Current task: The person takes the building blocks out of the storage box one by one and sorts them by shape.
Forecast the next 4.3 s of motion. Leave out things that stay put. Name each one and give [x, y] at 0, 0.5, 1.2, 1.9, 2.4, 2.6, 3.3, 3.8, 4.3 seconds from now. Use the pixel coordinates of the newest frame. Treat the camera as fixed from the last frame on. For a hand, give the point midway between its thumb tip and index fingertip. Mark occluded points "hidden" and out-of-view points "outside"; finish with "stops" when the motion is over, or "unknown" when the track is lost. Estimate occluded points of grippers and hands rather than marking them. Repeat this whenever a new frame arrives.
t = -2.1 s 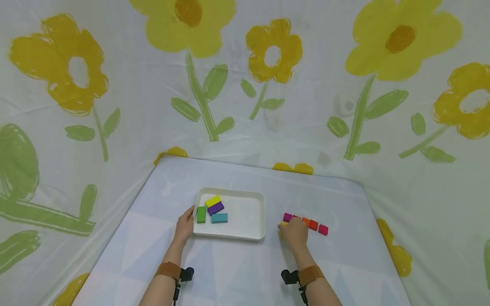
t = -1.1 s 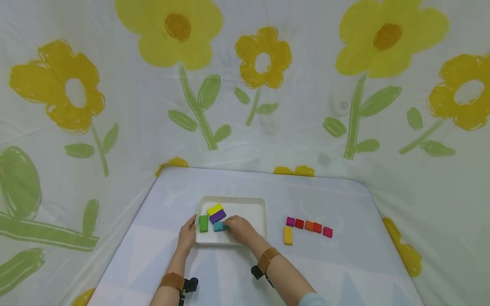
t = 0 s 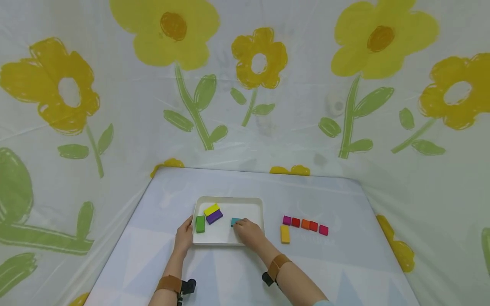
teal rectangular block: [237, 222] [234, 223] [233, 225] [236, 223] [283, 207] [295, 217] [294, 229] [293, 231] hidden
right hand: [234, 229] [232, 224] [234, 227] [235, 224] [281, 207] [294, 217] [294, 229] [293, 231] [283, 223]

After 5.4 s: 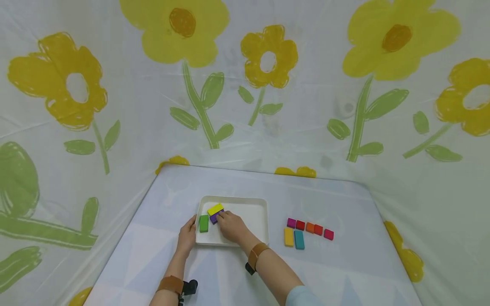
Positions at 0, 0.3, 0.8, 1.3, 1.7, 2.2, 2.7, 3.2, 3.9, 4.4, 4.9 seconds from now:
purple rectangular block: [216, 218] [217, 217] [225, 221] [229, 225] [228, 226] [228, 227] [228, 227] [265, 201] [312, 226] [310, 236] [309, 237]
right hand: [216, 221] [217, 225] [225, 229] [229, 227] [225, 224] [226, 228] [228, 230] [263, 204] [312, 230] [310, 238] [309, 238]

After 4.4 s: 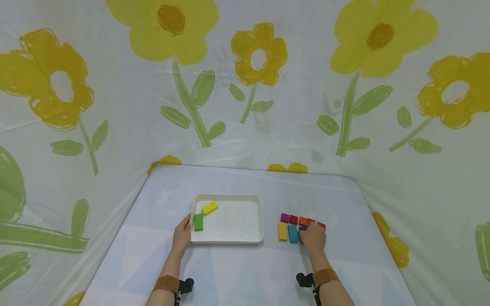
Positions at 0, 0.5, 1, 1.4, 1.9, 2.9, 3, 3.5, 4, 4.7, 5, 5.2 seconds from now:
green rectangular block: [198, 222] [198, 222] [198, 222] [198, 222] [198, 223] [213, 226] [217, 226] [233, 226] [231, 224] [231, 221] [244, 210] [274, 205]
right hand: [303, 232] [302, 232] [253, 212] [205, 230] [200, 230] [214, 236] [219, 236] [232, 233] [228, 226] [231, 227] [243, 214] [271, 210]

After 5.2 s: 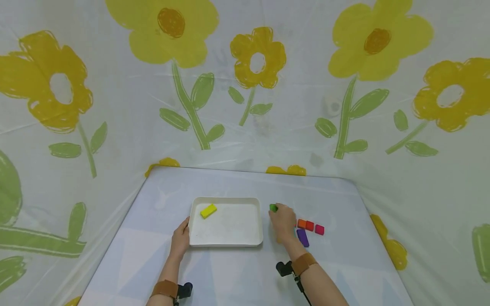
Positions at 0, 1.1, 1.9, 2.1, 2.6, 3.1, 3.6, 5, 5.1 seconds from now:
green rectangular block: [273, 207] [313, 235] [315, 239] stops
bright yellow rectangular block: [208, 211] [208, 211] [208, 211] [208, 211] [208, 211] [208, 211] [209, 212] [226, 225] [226, 226]
right hand: [270, 212] [312, 240] [306, 227] [285, 215] [225, 214] [208, 219] [208, 222] [225, 225] [226, 227]

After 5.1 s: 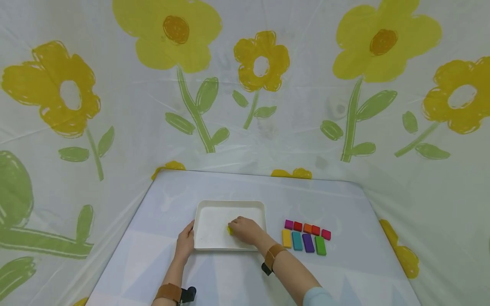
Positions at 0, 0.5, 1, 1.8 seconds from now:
bright yellow rectangular block: [230, 229] [230, 232] [251, 209] [333, 232]
right hand: [229, 229] [231, 232] [250, 211] [334, 234]

